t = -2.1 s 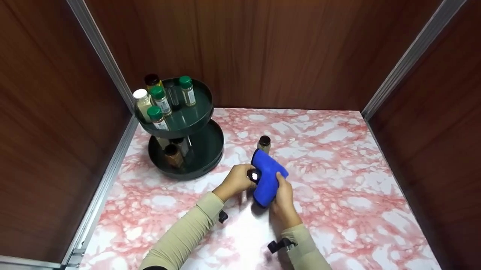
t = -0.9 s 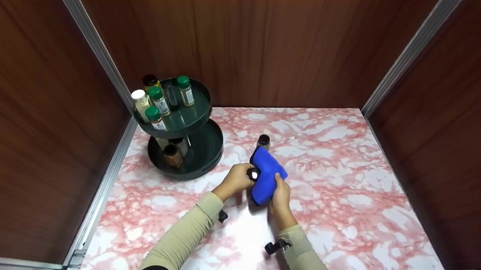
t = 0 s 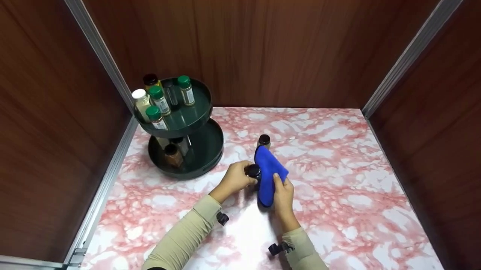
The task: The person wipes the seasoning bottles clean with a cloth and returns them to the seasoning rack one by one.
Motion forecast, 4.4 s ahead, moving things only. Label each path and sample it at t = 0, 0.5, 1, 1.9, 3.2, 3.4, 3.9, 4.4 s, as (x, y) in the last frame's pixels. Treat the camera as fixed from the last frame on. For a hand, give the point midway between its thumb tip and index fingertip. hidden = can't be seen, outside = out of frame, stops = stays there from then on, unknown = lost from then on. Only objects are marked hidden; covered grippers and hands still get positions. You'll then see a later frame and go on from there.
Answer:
blue cleaning cloth: (269, 173) (270, 173) (270, 180) (266, 184) (273, 172) (271, 178) stops
black-capped jar of dark seasoning: (253, 175) (254, 173) (254, 169) (254, 165) (254, 168) (255, 167) (250, 165) (233, 159)
left hand: (260, 173) (262, 169) (260, 164) (258, 159) (258, 162) (260, 161) (255, 161) (237, 153)

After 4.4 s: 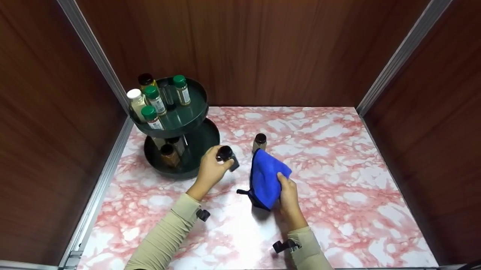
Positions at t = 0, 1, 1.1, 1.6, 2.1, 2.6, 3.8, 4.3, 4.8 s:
blue cleaning cloth: (268, 178) (267, 176) (267, 176) (270, 176) (272, 175) (273, 176) (282, 176) stops
black-capped jar of dark seasoning: (229, 158) (194, 146) (194, 147) (193, 151) stops
left hand: (233, 152) (200, 142) (199, 142) (197, 145) (198, 149) (197, 144) (246, 135) (258, 140) (264, 143)
right hand: (279, 171) (279, 169) (279, 169) (282, 169) (284, 168) (286, 169) (296, 171) stops

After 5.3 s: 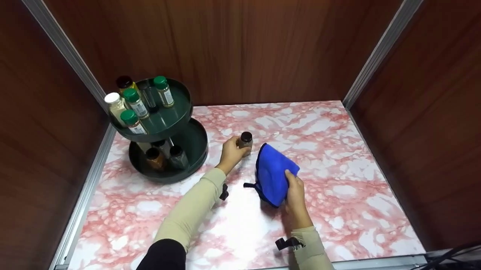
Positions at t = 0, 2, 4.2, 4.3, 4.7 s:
blue cleaning cloth: (274, 174) (241, 169) (241, 173) (244, 176) (258, 173)
black-capped jar of grey-brown seasoning: (245, 142) hidden hidden hidden (244, 177)
right hand: (287, 168) (245, 177) (252, 178) (257, 176) (267, 168)

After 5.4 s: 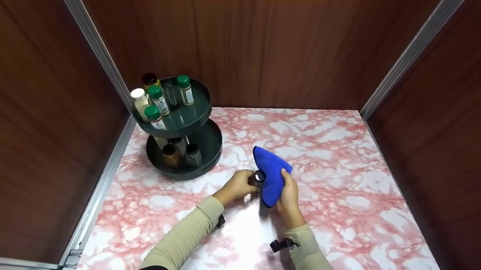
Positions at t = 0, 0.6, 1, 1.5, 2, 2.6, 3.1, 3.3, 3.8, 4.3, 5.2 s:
right hand: (284, 166) (284, 167) (284, 168) (279, 174) (291, 168) (294, 168) (294, 168) (293, 167) (289, 166) (281, 167) (278, 171)

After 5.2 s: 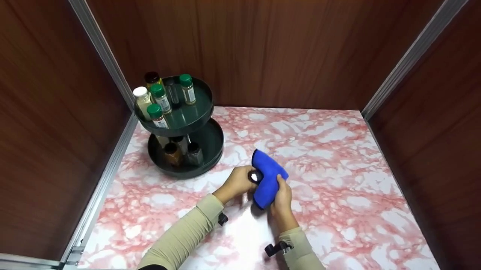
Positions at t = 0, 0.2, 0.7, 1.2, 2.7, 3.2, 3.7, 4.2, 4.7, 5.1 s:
right hand: (280, 170) (279, 171) (279, 172) (282, 168) (290, 170) (291, 170) (292, 169) (288, 166) (278, 166) (272, 171)

